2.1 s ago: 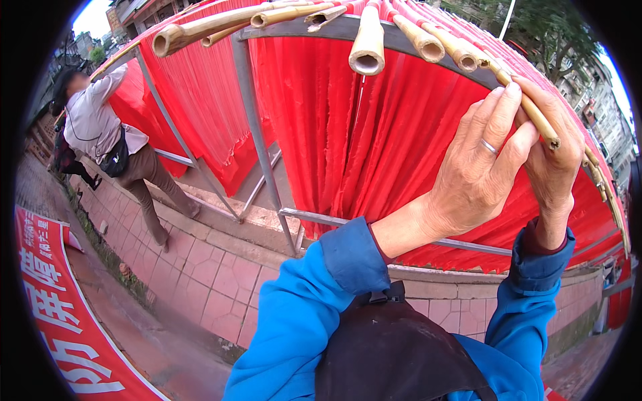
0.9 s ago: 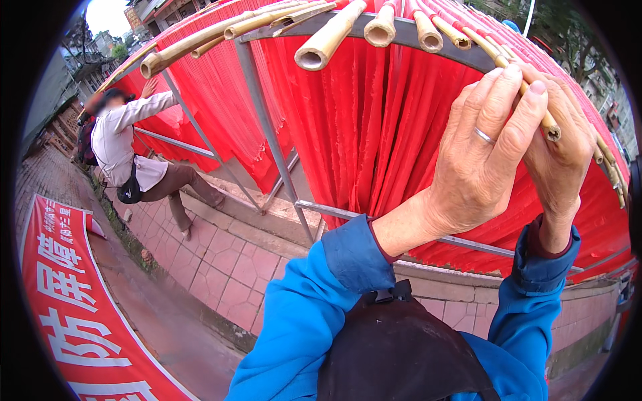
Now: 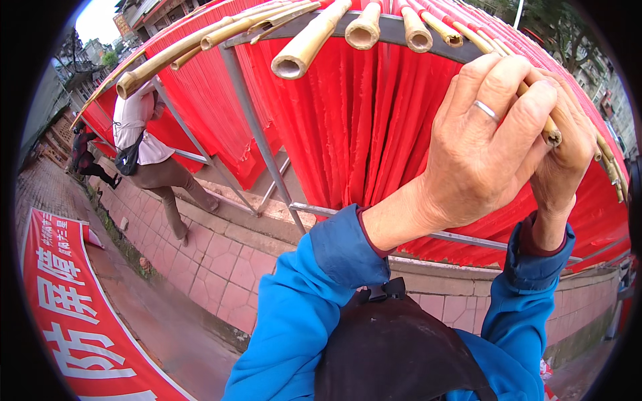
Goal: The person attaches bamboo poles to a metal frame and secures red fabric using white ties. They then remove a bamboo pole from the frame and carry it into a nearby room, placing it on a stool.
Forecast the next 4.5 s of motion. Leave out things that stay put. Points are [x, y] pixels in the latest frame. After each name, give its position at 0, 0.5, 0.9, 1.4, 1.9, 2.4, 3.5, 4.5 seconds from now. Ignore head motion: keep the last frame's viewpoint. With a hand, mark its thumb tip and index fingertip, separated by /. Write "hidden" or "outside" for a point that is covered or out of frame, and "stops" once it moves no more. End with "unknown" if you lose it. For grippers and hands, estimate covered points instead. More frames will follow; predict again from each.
left hand: [534, 138]/[540, 91] [531, 128]/[537, 84] [533, 128]/[535, 85] [523, 121]/[521, 85] [514, 119]/[515, 81] [517, 116]/[523, 80] [493, 172]/[513, 114] [480, 107]/[472, 75]
right hand: [513, 98]/[523, 79] [518, 96]/[529, 73] [518, 102]/[529, 74] [521, 103]/[523, 77] [516, 106]/[524, 78] [519, 102]/[525, 72] [527, 116]/[529, 91] [489, 90]/[490, 65]

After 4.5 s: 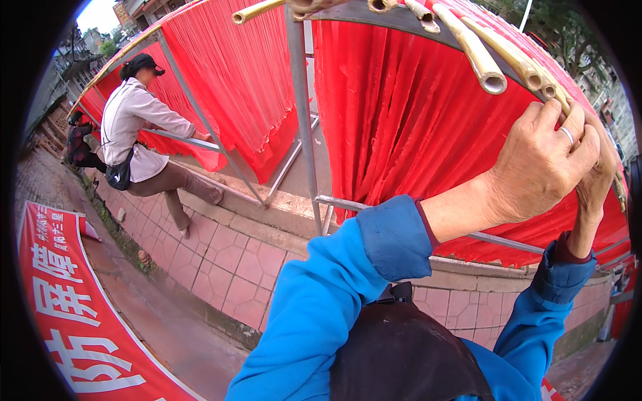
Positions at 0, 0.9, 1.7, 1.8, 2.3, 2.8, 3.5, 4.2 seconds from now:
left hand: [582, 162]/[585, 132] [580, 161]/[584, 135] [491, 150]/[494, 112] [481, 143]/[481, 110] [487, 139]/[493, 101] [397, 200]/[401, 180] [361, 187]/[364, 173] [309, 124]/[302, 104]
right hand: [570, 129]/[576, 106] [565, 127]/[571, 108] [548, 110]/[550, 93] [546, 105]/[547, 88] [546, 107]/[546, 91] [556, 126]/[559, 119] [552, 122]/[556, 114] [546, 129]/[567, 103]

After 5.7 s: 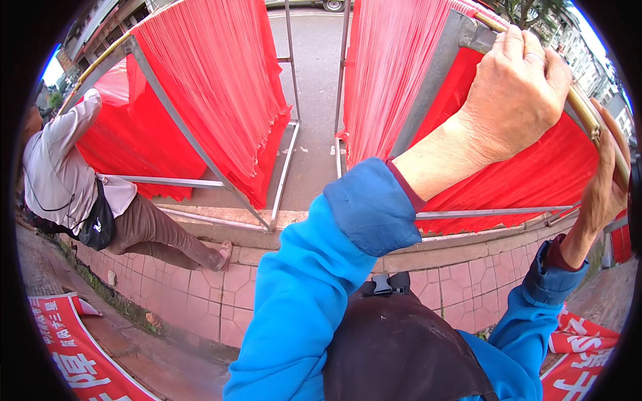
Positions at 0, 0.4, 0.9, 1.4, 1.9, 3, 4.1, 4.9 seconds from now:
red striped fabric sheet: [386, 85] [386, 85] [386, 85] [386, 85] [386, 85] [386, 85] [403, 97] [414, 118]
left hand: [551, 83]/[545, 56] [543, 97]/[542, 65] [527, 87]/[527, 45] [524, 100]/[523, 56] [440, 125]/[446, 94] [303, 135]/[303, 129] [353, 93]/[357, 85] [348, 114]/[352, 113]
right hand: [605, 130]/[602, 107] [609, 139]/[612, 132] [601, 126]/[607, 119] unknown

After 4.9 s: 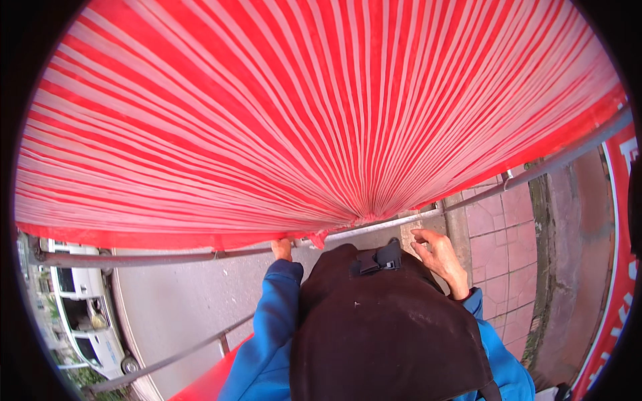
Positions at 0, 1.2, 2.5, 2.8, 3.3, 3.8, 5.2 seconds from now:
red striped fabric sheet: [326, 125] [304, 114] [318, 161] [321, 161] [325, 171] [332, 182] [337, 186]
left hand: [289, 236]/[284, 229] [292, 241]/[287, 240] [279, 256]/[278, 256] [278, 248]/[274, 247] [272, 246]/[267, 245] [276, 259]/[273, 257] [312, 294]/[313, 290]
right hand: [415, 245]/[415, 232] [318, 298]/[322, 290] [343, 276]/[342, 279] [355, 286]/[353, 287] [369, 314]/[368, 311] [364, 316]/[364, 312] [351, 290]/[350, 289]

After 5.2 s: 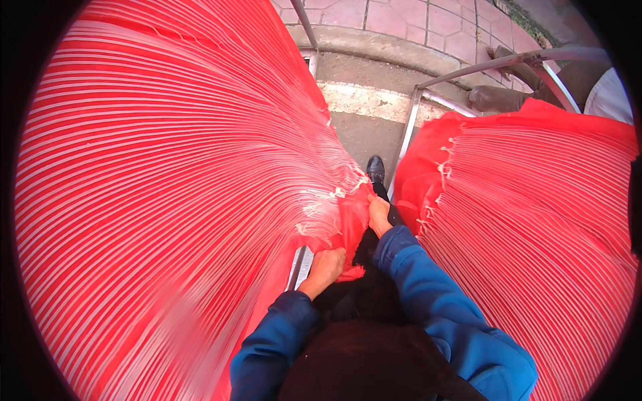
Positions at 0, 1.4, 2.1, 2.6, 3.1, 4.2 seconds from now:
red striped fabric sheet: [186, 185] [168, 153] [149, 169] [143, 169] [137, 193] [71, 173]
left hand: [344, 253]/[341, 249] [287, 210]/[288, 195] [257, 241]/[248, 230] [236, 242]/[222, 232] [246, 258]/[246, 258] [207, 307]/[196, 313]
right hand: [367, 193]/[364, 194] [371, 185]/[367, 185] [354, 116]/[348, 117] [258, 12]/outside outside outside

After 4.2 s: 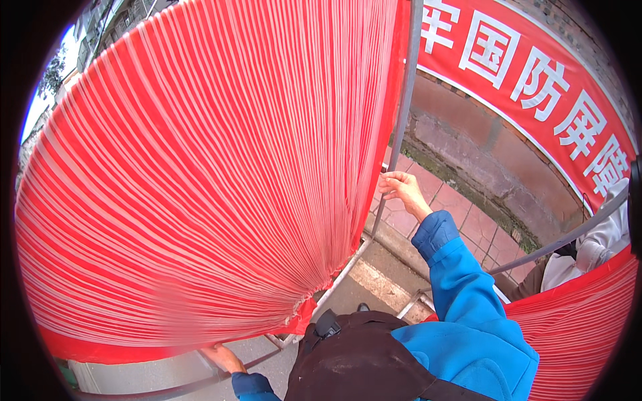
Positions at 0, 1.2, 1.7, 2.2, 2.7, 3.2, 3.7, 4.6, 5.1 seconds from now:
red striped fabric sheet: [236, 190] [228, 248] [233, 249] [222, 254] [210, 252] [203, 263] [237, 249] [233, 247] [223, 238]
right hand: [388, 177]/[383, 176] [412, 56]/[408, 49] [388, 174]/[385, 170] [355, 255]/[351, 255] [342, 320]/[339, 321] [332, 341]/[330, 346] [341, 332]/[319, 337] [351, 333]/[351, 328] [333, 338]/[330, 336]

